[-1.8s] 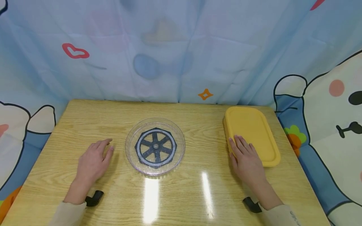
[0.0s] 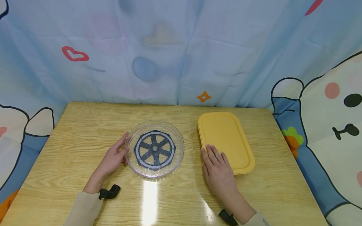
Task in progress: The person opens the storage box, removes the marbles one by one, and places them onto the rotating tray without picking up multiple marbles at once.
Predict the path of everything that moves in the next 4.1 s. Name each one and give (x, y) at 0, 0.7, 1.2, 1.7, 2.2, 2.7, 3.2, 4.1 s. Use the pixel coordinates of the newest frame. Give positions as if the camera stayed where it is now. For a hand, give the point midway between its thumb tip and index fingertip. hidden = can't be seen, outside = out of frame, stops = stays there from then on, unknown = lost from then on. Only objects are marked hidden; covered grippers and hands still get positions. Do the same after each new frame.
yellow box lid: (226, 142) (225, 142) (227, 141) (233, 137) (249, 126) (265, 138) (268, 141) (261, 149)
right hand: (212, 155) (212, 155) (217, 151) (230, 141) (272, 129) (299, 133) (303, 143) (292, 154)

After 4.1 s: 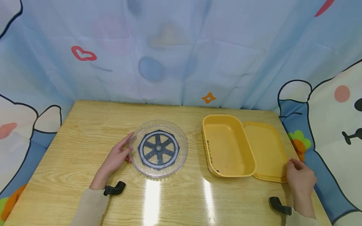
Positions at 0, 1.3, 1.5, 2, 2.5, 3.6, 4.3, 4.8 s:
blue marble: (208, 141) (208, 141) (208, 141) (208, 142) (208, 141) (211, 136) (202, 129) (181, 140)
right hand: (299, 158) (233, 131) (226, 131) (216, 139) (216, 140) (219, 135) (210, 128) (190, 139)

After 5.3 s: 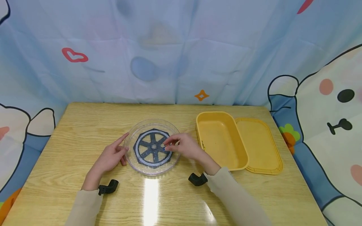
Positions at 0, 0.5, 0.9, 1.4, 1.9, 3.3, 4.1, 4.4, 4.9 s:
blue marble: (165, 148) (132, 160) stops
clear pale marble: hidden hidden hidden hidden (203, 142) (193, 131) (158, 149) (157, 151) (165, 148)
right hand: (176, 145) (185, 139) (204, 130) (215, 131) (210, 139) (202, 130) (169, 148) (169, 150) (185, 136)

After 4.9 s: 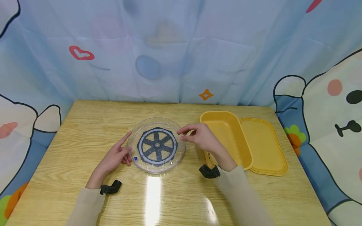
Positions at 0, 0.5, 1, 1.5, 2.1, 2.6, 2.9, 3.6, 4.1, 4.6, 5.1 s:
clear pale marble: (169, 149) (178, 148) stops
amber marble: hidden hidden hidden (207, 144) (206, 140) (209, 128) (200, 127) (163, 149) (161, 151) (152, 167) (152, 167)
right hand: (189, 135) (215, 126) (216, 137) (215, 142) (215, 138) (218, 127) (209, 127) (174, 148) (172, 150) (188, 137) (212, 129)

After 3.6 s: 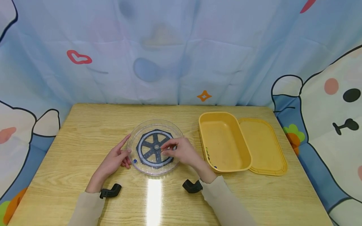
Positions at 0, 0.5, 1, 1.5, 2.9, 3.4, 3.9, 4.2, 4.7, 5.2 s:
amber marble: (162, 151) (160, 153) (152, 169) stops
yellow-green marble: hidden hidden hidden hidden (206, 148) (207, 148) (206, 145) (206, 139) (189, 140) (168, 152)
right hand: (173, 150) (171, 151) (187, 139) (211, 130) (215, 144) (215, 147) (215, 144) (214, 138) (199, 140) (178, 152)

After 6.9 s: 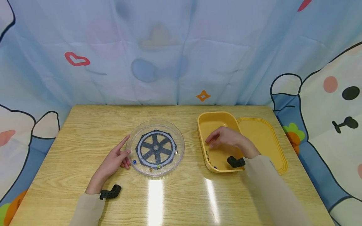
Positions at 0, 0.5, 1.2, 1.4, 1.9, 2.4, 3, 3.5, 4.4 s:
green marble: (207, 153) (206, 151) (206, 149) (206, 146) (206, 137) (192, 139) (167, 153) (157, 168) (157, 168)
right hand: (217, 144) (216, 151) (215, 147) (215, 145) (216, 136) (202, 138) (179, 152) (177, 155) (207, 137)

